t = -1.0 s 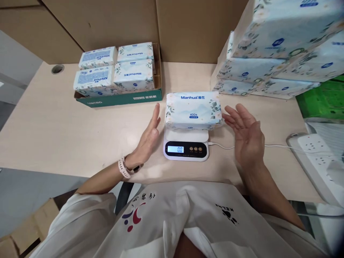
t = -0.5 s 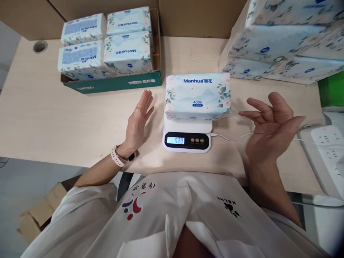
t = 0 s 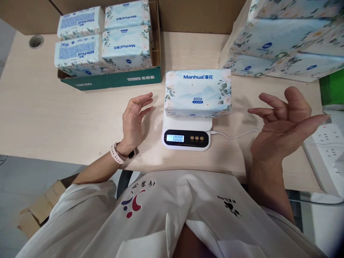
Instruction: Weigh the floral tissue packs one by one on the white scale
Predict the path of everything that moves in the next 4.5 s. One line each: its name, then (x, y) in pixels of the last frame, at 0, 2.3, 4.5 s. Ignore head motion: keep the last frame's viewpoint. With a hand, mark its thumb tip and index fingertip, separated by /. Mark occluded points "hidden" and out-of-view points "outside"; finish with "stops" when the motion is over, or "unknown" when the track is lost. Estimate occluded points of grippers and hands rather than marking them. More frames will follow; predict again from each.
floral tissue pack: (198, 93) (199, 95) outside
floral tissue pack: (127, 49) (127, 49) (104, 17)
left hand: (134, 102)/(149, 99) (164, 123)/(172, 87) outside/(80, 10)
right hand: outside/(286, 89) (229, 106)/(215, 90) outside

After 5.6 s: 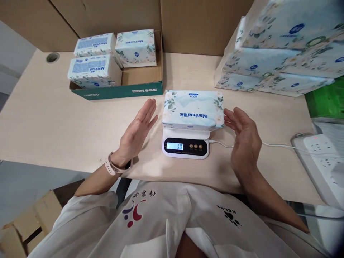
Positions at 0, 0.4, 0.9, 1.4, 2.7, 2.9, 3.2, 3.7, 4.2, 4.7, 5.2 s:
floral tissue pack: (193, 110) (193, 110) (193, 110) (193, 110) (190, 112) (241, 103) (326, 101) (297, 106) stops
floral tissue pack: (136, 47) (136, 47) (136, 47) (136, 47) (136, 47) (136, 47) (136, 47) (136, 47) (138, 45) (138, 68) (129, 57)
left hand: (138, 117)/(156, 99) (140, 118)/(158, 102) (141, 120)/(158, 104) (142, 118)/(154, 115) (159, 121)/(162, 98) (222, 139)/(207, 95) (329, 124)/(298, 88) (149, 9)/(152, 30) (142, 30)/(136, 36) (138, 54)/(135, 50) (106, 18)/(115, 46)
right hand: (243, 128)/(235, 109) (247, 127)/(237, 108) (250, 129)/(242, 106) (252, 129)/(242, 107) (223, 128)/(215, 107) (273, 121)/(266, 95) outside (320, 109)/outside (148, 91)/(145, 86) (151, 81)/(152, 71) (147, 61)/(150, 40)

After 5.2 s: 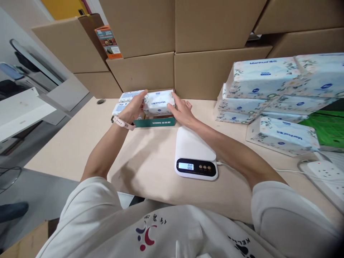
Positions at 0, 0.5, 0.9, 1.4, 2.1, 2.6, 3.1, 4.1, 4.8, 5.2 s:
floral tissue pack: (159, 102) (198, 129) (202, 135) (202, 135) (202, 135) (202, 135) (202, 135) (202, 135) (319, 123) (296, 119)
left hand: (149, 86)/(149, 97) (181, 119)/(188, 125) (180, 126)/(184, 122) (159, 130)/(170, 123) (162, 133)/(174, 125) (163, 133)/(175, 125) (164, 133)/(176, 126) (172, 144)/(178, 128) (299, 121)/(279, 104) (184, 90)/(180, 78)
right hand: (168, 104)/(170, 93) (224, 147)/(218, 124) (235, 148)/(231, 130) (265, 148)/(253, 129) (272, 149)/(247, 132) (273, 150)/(248, 132) (271, 149)/(248, 132) (232, 155)/(228, 132) outside outside

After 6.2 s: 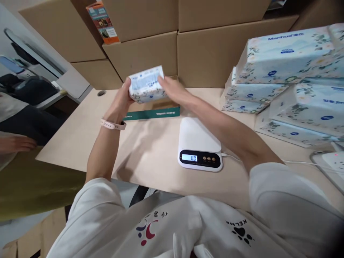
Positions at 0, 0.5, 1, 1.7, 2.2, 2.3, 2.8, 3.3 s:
floral tissue pack: (147, 85) (202, 121) (202, 125) stops
left hand: (127, 73)/(142, 81) (182, 119)/(194, 111) (163, 124)/(171, 112) (161, 124)/(175, 114) unknown

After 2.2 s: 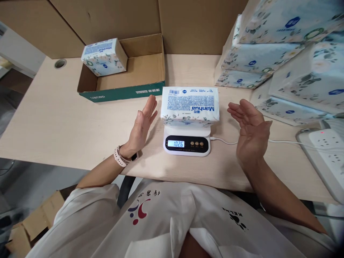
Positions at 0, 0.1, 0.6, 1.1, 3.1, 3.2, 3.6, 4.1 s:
floral tissue pack: (190, 106) (190, 106) (190, 106) (190, 106) outside outside outside outside
floral tissue pack: (290, 20) (290, 20) (290, 20) (290, 20) outside outside (180, 32) (180, 32)
right hand: (262, 122)/(241, 101) (261, 122)/(241, 101) (258, 123)/(238, 102) (238, 132)/(226, 102) outside outside outside (337, 90)/outside

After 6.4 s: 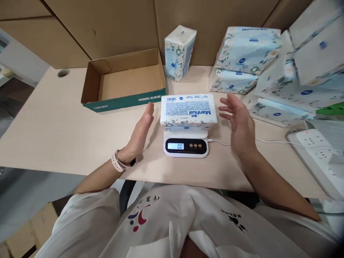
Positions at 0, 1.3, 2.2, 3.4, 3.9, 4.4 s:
floral tissue pack: (188, 112) (188, 112) (188, 112) outside hidden hidden
right hand: (236, 110)/(224, 95) (254, 128)/(238, 104) (242, 129)/(234, 104) unknown

